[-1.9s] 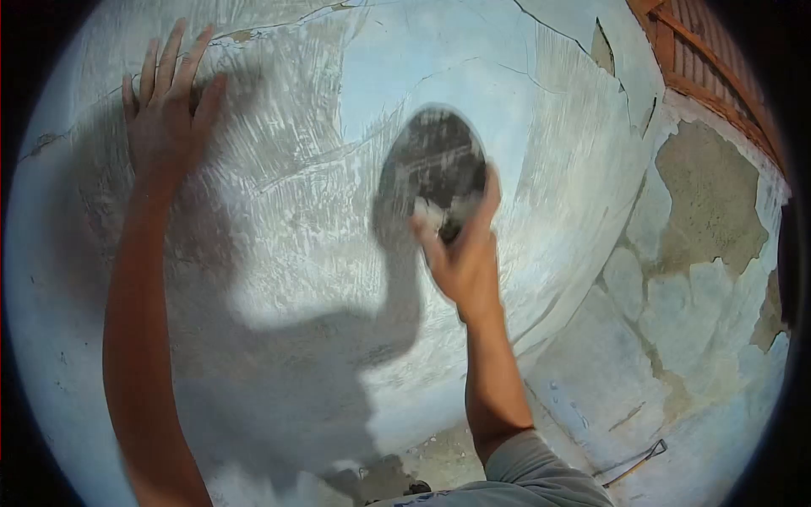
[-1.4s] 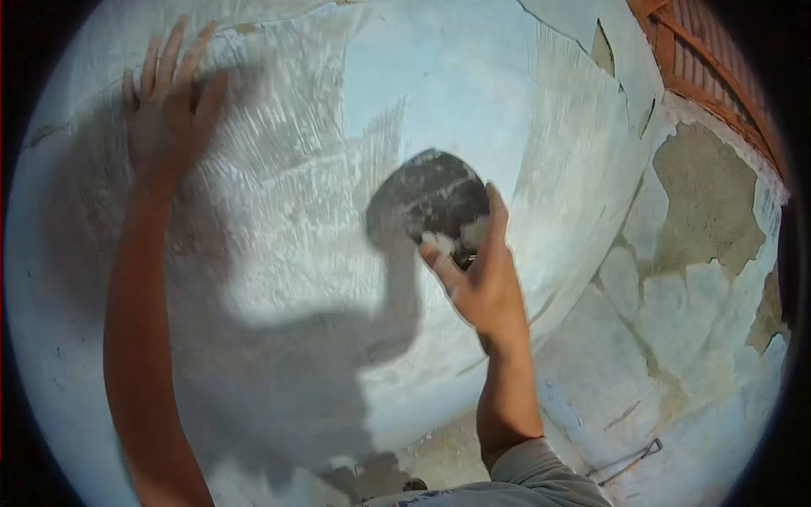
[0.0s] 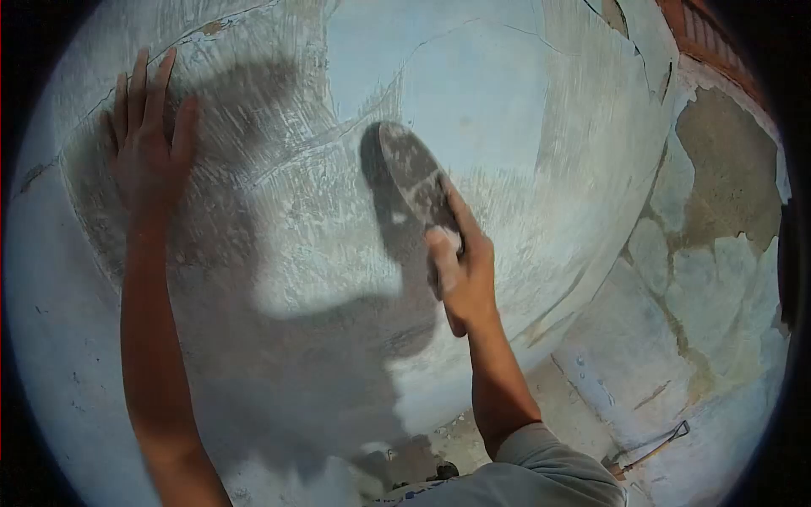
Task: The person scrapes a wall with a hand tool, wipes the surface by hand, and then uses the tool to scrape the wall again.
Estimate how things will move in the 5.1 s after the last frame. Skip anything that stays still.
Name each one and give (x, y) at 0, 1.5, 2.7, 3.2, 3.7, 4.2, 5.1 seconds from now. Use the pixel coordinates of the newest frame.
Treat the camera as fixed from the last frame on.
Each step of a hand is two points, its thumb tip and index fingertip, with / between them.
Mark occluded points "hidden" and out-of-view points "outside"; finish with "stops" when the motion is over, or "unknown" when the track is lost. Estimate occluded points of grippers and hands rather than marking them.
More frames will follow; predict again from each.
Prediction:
oval metal trowel with wooden handle: (428, 209) (434, 214) (452, 215) (467, 418) (444, 443) (521, 412) (409, 323)
left hand: (189, 96)/(176, 51) (189, 104)/(171, 60) (193, 116)/(174, 71) (217, 110)/(195, 63) (411, 157)/(419, 112) (479, 439)/(479, 436) (438, 358)/(461, 349)
right hand: (425, 233)/(446, 190) (422, 222)/(456, 175) (435, 244)/(473, 181) (463, 427)/(487, 400) (447, 459)/(452, 421) (523, 421)/(514, 407) (435, 328)/(458, 269)

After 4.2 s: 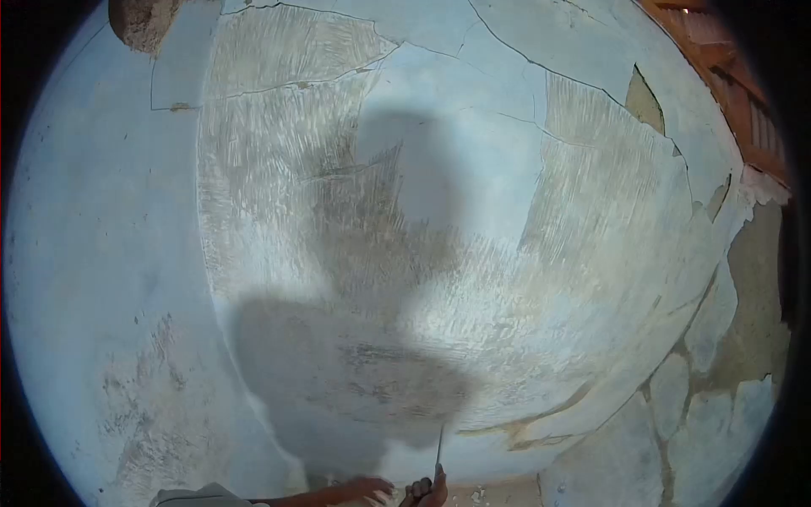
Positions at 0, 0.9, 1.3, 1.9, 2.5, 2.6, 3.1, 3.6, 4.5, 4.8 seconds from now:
oval metal trowel with wooden handle: (435, 472) (329, 283) (364, 234) (384, 205) (380, 232) (385, 226) (377, 229) (372, 226) (383, 193) (371, 226)
left hand: (383, 472)/(388, 475) (332, 313)/(351, 319) (360, 248)/(368, 267) (386, 212)/(403, 234) (382, 251)/(402, 258) (383, 245)/(407, 244) (379, 240)/(391, 254) (373, 230)/(387, 241) (379, 214)/(395, 217) (374, 230)/(385, 240)
right hand: (428, 478)/(433, 467) (356, 312)/(373, 265) (328, 245)/(364, 203) (378, 205)/(378, 179) (378, 228)/(372, 205) (381, 217)/(374, 195) (377, 234)/(373, 213) (371, 216)/(368, 195) (374, 196)/(374, 175) (366, 215)/(368, 194)

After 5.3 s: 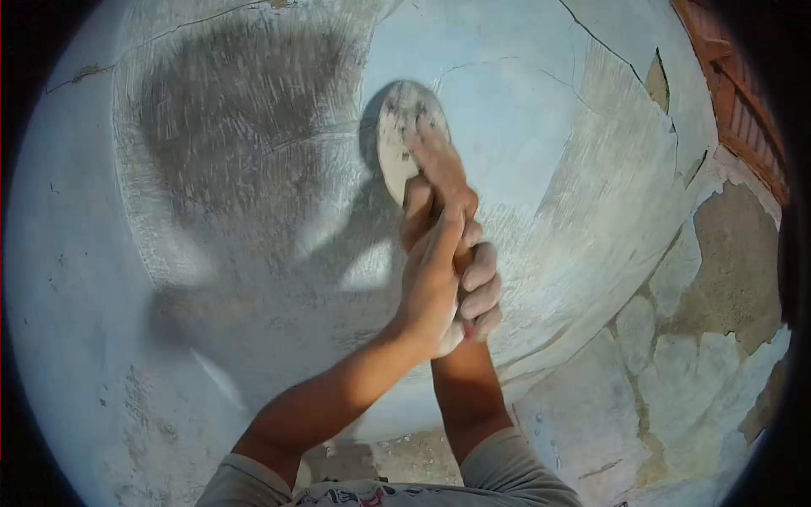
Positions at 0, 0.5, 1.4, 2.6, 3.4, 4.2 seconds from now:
oval metal trowel with wooden handle: (427, 184) (436, 162) (420, 215) (403, 263) (405, 285) (427, 210)
left hand: (416, 202)/(468, 239) (441, 186)/(481, 223) (424, 252)/(458, 284) (401, 281)/(428, 323) (407, 297)/(438, 335) (431, 235)/(461, 268)
right hand: (417, 171)/(413, 136) (425, 160)/(418, 124) (406, 229)/(401, 193) (417, 291)/(392, 218) (404, 281)/(397, 251) (419, 213)/(410, 170)

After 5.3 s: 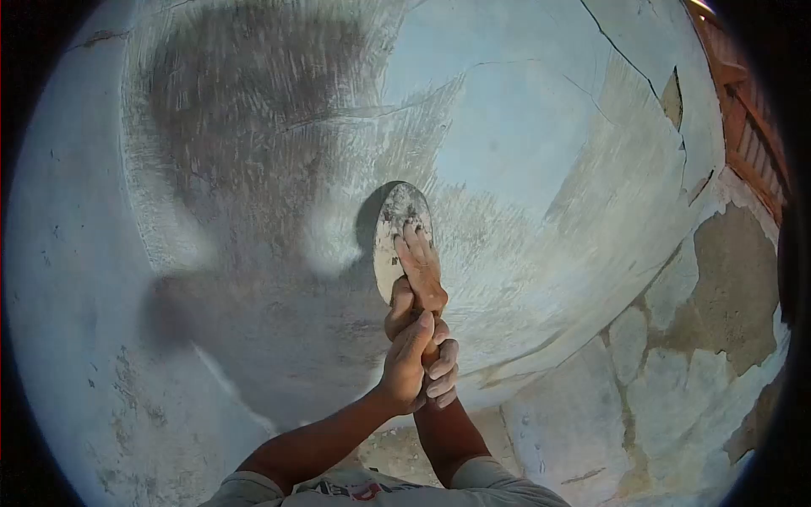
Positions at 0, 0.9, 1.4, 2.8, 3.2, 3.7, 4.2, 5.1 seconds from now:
oval metal trowel with wooden handle: (411, 274) (418, 258) (432, 238) (459, 209) (449, 219) (477, 165) (488, 154) (388, 378)
left hand: (414, 291)/(448, 330) (422, 265)/(456, 308) (430, 237)/(469, 290) (465, 201)/(509, 245) (448, 216)/(492, 262) (481, 174)/(522, 214) (502, 163)/(535, 207) (383, 391)/(385, 418)

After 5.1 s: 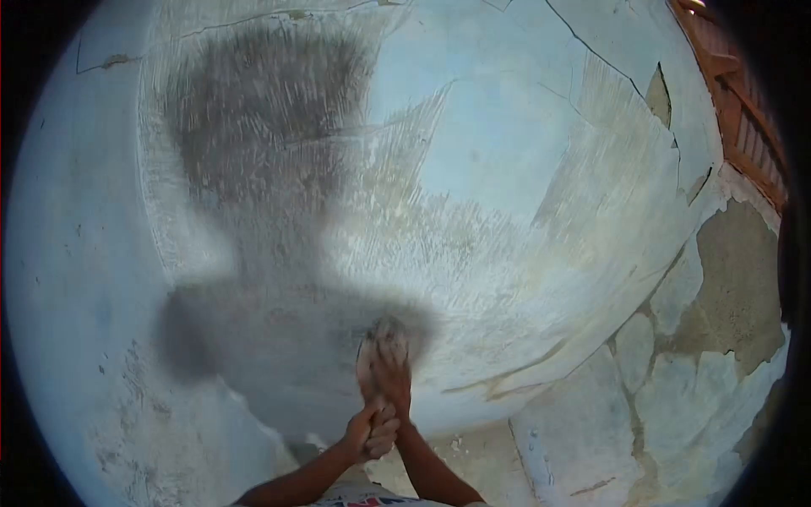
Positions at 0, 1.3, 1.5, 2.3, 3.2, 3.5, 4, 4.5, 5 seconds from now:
oval metal trowel with wooden handle: (383, 380) (427, 219) (422, 217) (430, 210) (444, 180) (407, 286) (406, 287) (403, 291) (396, 289)
left hand: (377, 392)/(378, 417) (427, 230)/(450, 252) (429, 224)/(449, 247) (445, 215)/(465, 238) (450, 190)/(474, 213) (405, 302)/(427, 321) (403, 300)/(428, 326) (397, 305)/(428, 320) (394, 305)/(415, 330)
right hand: (366, 376)/(372, 351) (386, 211)/(420, 190) (392, 201)/(415, 176) (427, 194)/(425, 169) (428, 174)/(434, 144) (400, 275)/(403, 244) (407, 279)/(405, 251) (413, 290)/(407, 248) (397, 278)/(398, 250)

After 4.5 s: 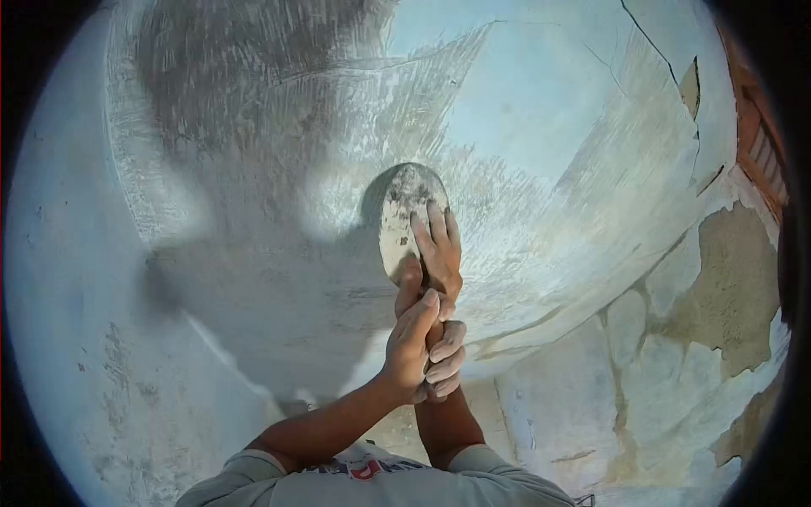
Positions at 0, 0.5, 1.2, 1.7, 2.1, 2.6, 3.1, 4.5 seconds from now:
oval metal trowel with wooden handle: (421, 259) (414, 255) (428, 256) (418, 252) (413, 254) (421, 236) (417, 233) (413, 250)
left hand: (412, 273)/(452, 296) (408, 272)/(436, 306) (443, 286)/(473, 306) (412, 266)/(450, 296) (400, 281)/(443, 294) (441, 272)/(466, 280) (404, 269)/(452, 279) (433, 281)/(463, 294)
right hand: (433, 257)/(427, 207) (414, 242)/(418, 208) (419, 248)/(412, 216) unknown

